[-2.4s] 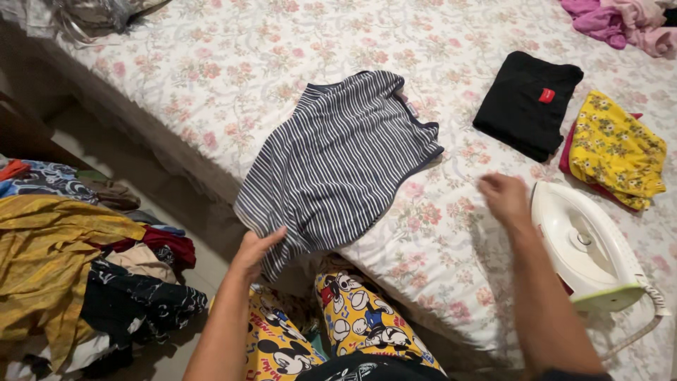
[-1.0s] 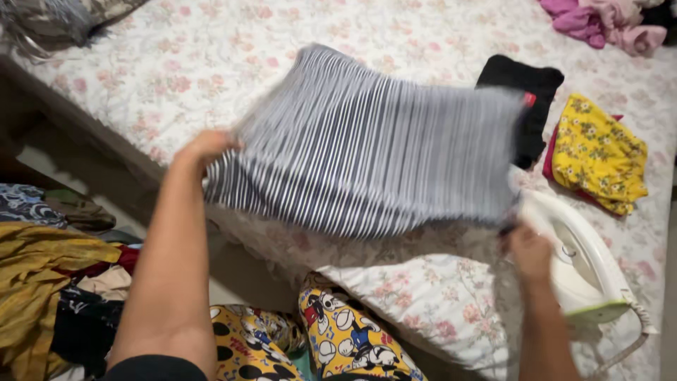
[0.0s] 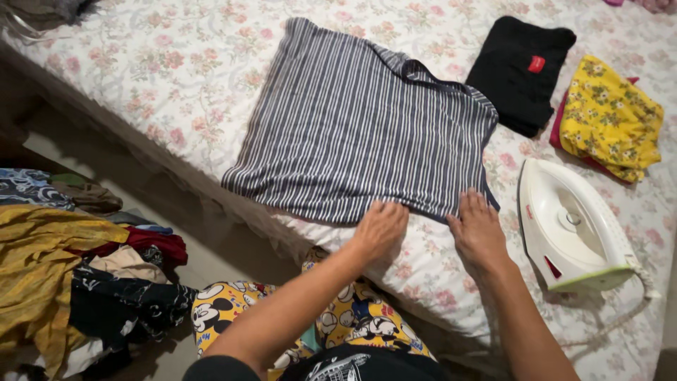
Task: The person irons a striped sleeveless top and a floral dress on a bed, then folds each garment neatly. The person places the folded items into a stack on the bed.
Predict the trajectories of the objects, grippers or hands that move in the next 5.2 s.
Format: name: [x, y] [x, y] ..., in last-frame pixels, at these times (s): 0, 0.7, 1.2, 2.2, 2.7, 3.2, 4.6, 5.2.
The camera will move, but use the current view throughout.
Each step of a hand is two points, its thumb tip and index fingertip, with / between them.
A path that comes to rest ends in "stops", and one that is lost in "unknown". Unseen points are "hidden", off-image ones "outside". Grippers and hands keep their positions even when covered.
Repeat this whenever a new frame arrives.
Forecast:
navy and white striped sleeveless top: [360, 132] [364, 137] [358, 137] [360, 151] [353, 167] [343, 150] stops
white and green electric iron: [573, 225] [573, 225] [573, 225] [573, 225] [566, 228] [456, 204] [346, 242] [472, 239]
left hand: [390, 233]/[394, 221] [378, 229]/[375, 230] [382, 212]/[371, 214] [371, 281]/[388, 268] [326, 239]/[330, 249] [291, 209]/[296, 207] [353, 274]/[354, 271] [369, 268]/[376, 258]
right hand: [449, 219]/[462, 195] [485, 214]/[482, 201] [479, 228]/[476, 211] [492, 248]/[486, 227] [572, 220]/[591, 206] [461, 192]/[469, 166] [346, 242]/[343, 212] [477, 223]/[487, 196]

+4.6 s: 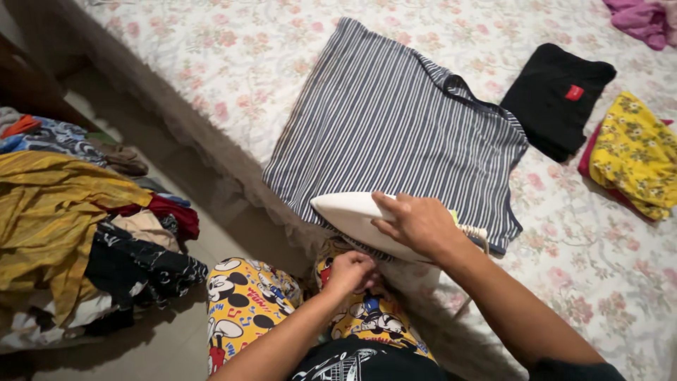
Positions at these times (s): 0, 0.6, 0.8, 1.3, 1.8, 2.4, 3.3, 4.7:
navy and white striped sleeveless top: [394, 138] [394, 138] [394, 138] [388, 135] [381, 134] [393, 140] [383, 140] [369, 149]
white and green electric iron: [381, 222] [501, 240] [488, 204] [446, 210] [386, 149] [337, 170] [497, 183] [611, 247]
left hand: [372, 260]/[373, 258] [392, 256]/[400, 247] [390, 259]/[398, 249] [298, 187]/[289, 192] [268, 167]/[269, 165] [259, 174]/[257, 173] [412, 259]/[424, 226] [296, 219]/[296, 211]
right hand: [379, 223]/[380, 195] [509, 226]/[520, 202] [497, 193]/[512, 173] [448, 201]/[447, 176] [381, 136]/[388, 116] [327, 162]/[329, 138] [505, 160]/[518, 153] [505, 189]/[499, 180]

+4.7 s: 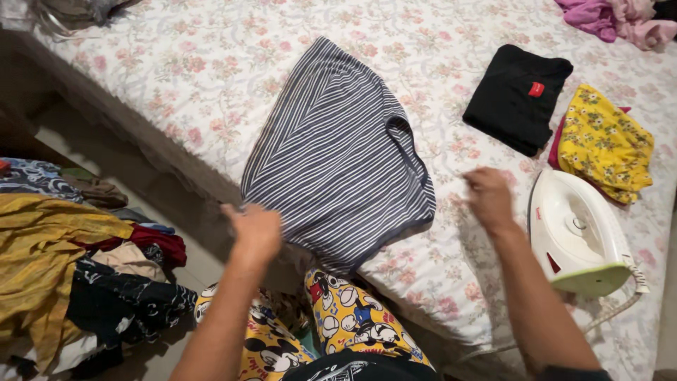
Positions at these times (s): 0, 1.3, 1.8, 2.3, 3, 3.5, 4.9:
navy and white striped sleeveless top: [341, 161] [334, 159] [343, 174] [345, 181] [362, 194] [368, 133] [406, 235]
left hand: [276, 236]/[275, 228] [389, 233]/[387, 203] [401, 261]/[405, 237] [367, 219]/[372, 206] [255, 218]/[260, 220] [258, 105]/[238, 87] [278, 225]/[283, 219]
right hand: [474, 185]/[467, 178] [444, 199]/[450, 198] [454, 223]/[458, 217] [434, 191]/[436, 170] [491, 183]/[480, 172] [526, 172]/[517, 153] [545, 135]/[528, 119]

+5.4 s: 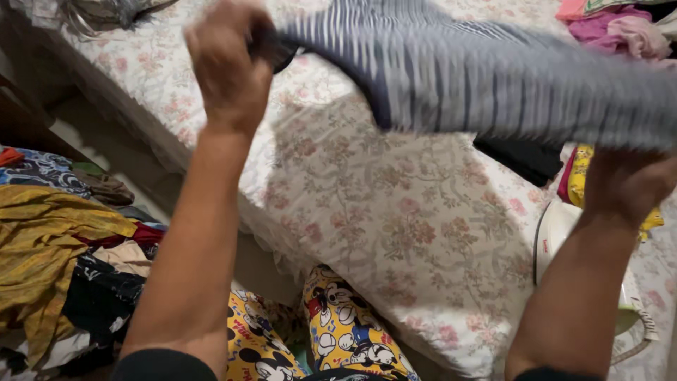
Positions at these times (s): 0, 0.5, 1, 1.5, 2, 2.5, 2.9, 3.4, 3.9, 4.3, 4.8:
navy and white striped sleeveless top: [465, 74] [400, 160] [398, 169] [386, 168] [382, 163] stops
white and green electric iron: [577, 270] [577, 270] [579, 263] [519, 253] [335, 194] [301, 182] [291, 175] [285, 184] [352, 233] [396, 245] [331, 146]
left hand: [265, 41]/[262, 35] [285, 182]/[292, 177] [358, 226]/[351, 217] [355, 234]/[354, 245] [354, 244]/[343, 240] [356, 245]/[343, 241] [357, 244]/[344, 240] [358, 243]/[347, 239] [354, 248]/[344, 243] stops
right hand: [614, 140]/[616, 102] [510, 286]/[496, 258] [602, 247]/[617, 237] [536, 236]/[547, 211] [340, 167]/[343, 143] [301, 159]/[299, 135] [291, 153]/[289, 128] [285, 162]/[283, 138] [365, 211]/[360, 183] [416, 224]/[416, 198] [336, 119]/[342, 105]

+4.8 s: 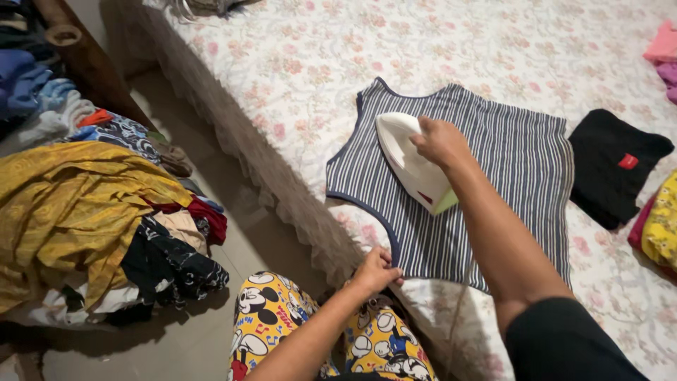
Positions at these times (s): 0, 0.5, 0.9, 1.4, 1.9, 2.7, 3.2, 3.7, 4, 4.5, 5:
white and green electric iron: [418, 162] [439, 174] [505, 179] [546, 210] [536, 274] [536, 314] [559, 282] [518, 229] [507, 266] [575, 321] [651, 334]
left hand: [399, 269]/[389, 259] [397, 270]/[388, 259] [398, 272]/[388, 260] [406, 284]/[426, 256] [409, 278]/[426, 260] [403, 290]/[425, 263] [412, 281]/[430, 261] [479, 302]/[492, 282] [471, 311]/[483, 300] [406, 275]/[428, 246] [349, 207]/[358, 192]
right hand: [414, 137]/[421, 124] [437, 148]/[445, 135] [510, 151]/[524, 147] [554, 186]/[570, 181] [547, 263]/[546, 234] [548, 298]/[563, 273] [572, 272]/[572, 242] [543, 213]/[547, 205] [546, 257]/[534, 240] [604, 307]/[621, 287] [568, 325]/[563, 298]

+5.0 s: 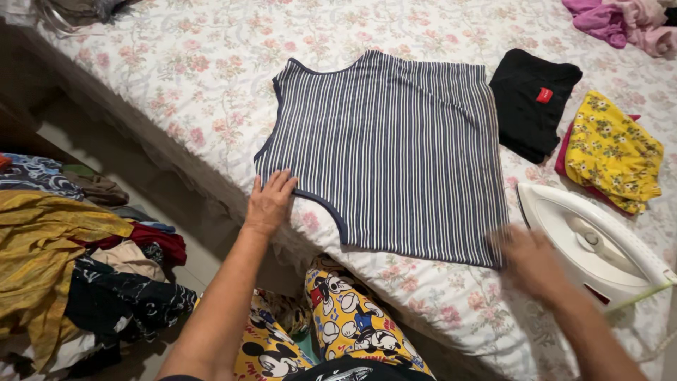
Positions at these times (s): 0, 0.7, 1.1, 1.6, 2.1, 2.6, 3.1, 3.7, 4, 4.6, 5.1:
navy and white striped sleeveless top: [386, 157] [386, 174] [381, 145] [391, 164] [395, 171] [395, 171] [397, 169] [389, 173] [389, 180] [392, 182] [394, 187]
left hand: [288, 194]/[293, 178] [254, 213]/[264, 209] [258, 177]/[253, 174] [262, 181]/[252, 177] [334, 192]/[332, 189] [349, 161]/[340, 144] [300, 119]/[293, 103] [273, 116]/[278, 109] [329, 147]/[345, 129] [371, 163]/[370, 158] [315, 132]/[304, 115]
right hand: [513, 254]/[504, 231] [536, 282]/[525, 271] [499, 175]/[495, 180] [513, 214]/[520, 219] [468, 219]/[478, 199] [455, 152]/[464, 131] [452, 140]/[458, 101] [480, 208]/[473, 195] [480, 215]/[474, 197] [485, 174]/[488, 166] [496, 158]/[495, 152]

